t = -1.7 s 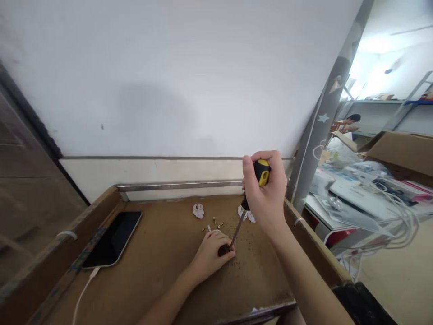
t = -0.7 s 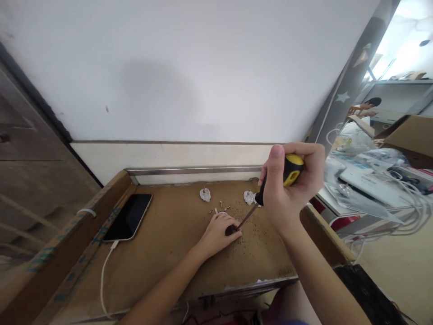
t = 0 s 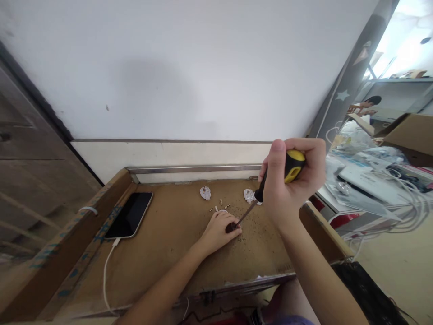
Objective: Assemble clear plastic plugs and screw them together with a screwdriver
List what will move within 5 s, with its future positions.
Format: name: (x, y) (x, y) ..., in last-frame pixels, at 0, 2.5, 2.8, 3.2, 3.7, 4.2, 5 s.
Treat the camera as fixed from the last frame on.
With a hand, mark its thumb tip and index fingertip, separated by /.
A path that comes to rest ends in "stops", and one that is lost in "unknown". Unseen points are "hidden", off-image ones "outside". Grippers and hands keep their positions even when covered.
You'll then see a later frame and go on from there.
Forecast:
black and yellow screwdriver: (266, 188) (258, 196) (256, 190) (263, 190) (276, 199) (268, 187) (266, 184)
right hand: (274, 147)/(279, 158) (255, 161)/(259, 173) (249, 152)/(262, 152) (261, 149)/(271, 160) (308, 189)/(281, 182) (267, 152)/(269, 158) (265, 168)/(274, 153)

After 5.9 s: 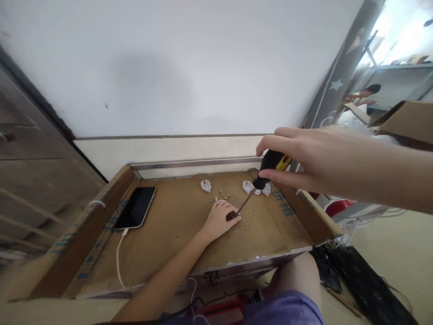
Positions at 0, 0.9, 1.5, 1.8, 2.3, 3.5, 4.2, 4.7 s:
black and yellow screwdriver: (261, 179) (264, 186) (268, 189) (278, 181) (271, 184) (257, 218) stops
left hand: (241, 218)/(238, 217) (241, 218)/(238, 216) (240, 218)/(238, 215) (240, 216)/(238, 215) (229, 202)/(228, 202) (216, 208)/(213, 208) (213, 203)/(212, 206) (214, 204)/(213, 205)
right hand: (266, 177)/(260, 157) (279, 183)/(258, 160) (289, 191)/(271, 177) (296, 182)/(280, 166) (286, 199)/(274, 182) (263, 225)/(265, 226) stops

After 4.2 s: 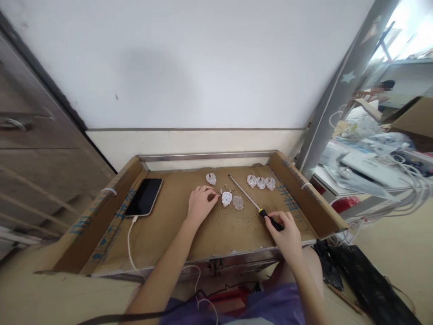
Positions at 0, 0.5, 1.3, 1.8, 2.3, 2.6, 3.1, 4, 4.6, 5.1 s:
black and yellow screwdriver: (260, 211) (261, 211) (261, 212) (261, 212) (262, 211) (262, 211) (261, 211) (262, 211) (294, 180) (285, 177)
left hand: (217, 195)/(216, 197) (218, 196)/(217, 197) (216, 196)/(216, 198) (217, 195)/(216, 197) (236, 199)/(236, 199) (239, 204)/(239, 204) (239, 205)/(240, 205) (237, 206)/(240, 205) (237, 207)/(241, 199) (237, 207)/(241, 195)
right hand: (267, 217)/(269, 218) (267, 217)/(269, 218) (267, 218)/(270, 218) (267, 217)/(270, 218) (267, 216)/(270, 218) (267, 216)/(270, 217) (267, 216)/(270, 217) (268, 225)/(269, 217) (328, 139)/(327, 151) (309, 134)/(310, 149)

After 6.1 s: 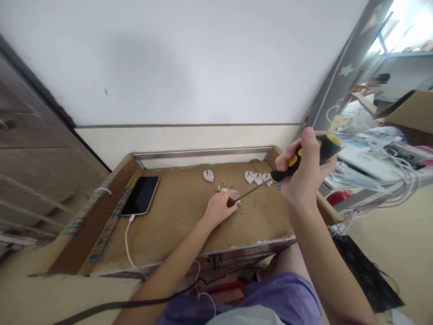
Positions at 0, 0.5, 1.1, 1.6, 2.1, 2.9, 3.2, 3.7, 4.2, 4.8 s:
black and yellow screwdriver: (279, 173) (281, 173) (280, 172) (280, 173) (278, 171) (256, 159) (256, 157) (255, 156) (254, 161) (258, 157)
right hand: (312, 126)/(307, 145) (314, 125)/(307, 144) (311, 125)/(306, 143) (307, 126)/(305, 143) (308, 125)/(304, 141) (254, 137)/(258, 123) (244, 131)/(255, 114) (252, 144)/(248, 117) (250, 152)/(243, 130) (249, 129)/(263, 125)

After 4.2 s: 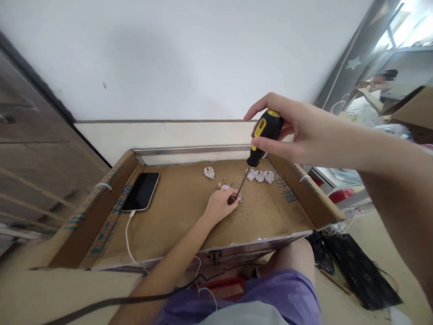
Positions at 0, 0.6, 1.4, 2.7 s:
right hand: (252, 147)/(245, 124) (251, 124)/(266, 120) (238, 126)/(248, 121) (253, 146)/(246, 125)

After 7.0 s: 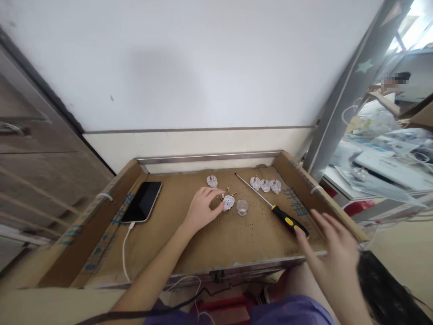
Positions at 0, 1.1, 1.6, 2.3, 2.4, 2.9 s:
black and yellow screwdriver: (276, 210) (305, 199) (269, 202) (280, 201) (280, 200) (278, 204)
clear plastic plug cover: (242, 208) (221, 219) (215, 214) stops
left hand: (223, 202)/(225, 194) (225, 223)/(223, 225) (217, 217)/(215, 216) (219, 199)/(218, 199) (216, 198)/(216, 199) (212, 198)/(215, 197)

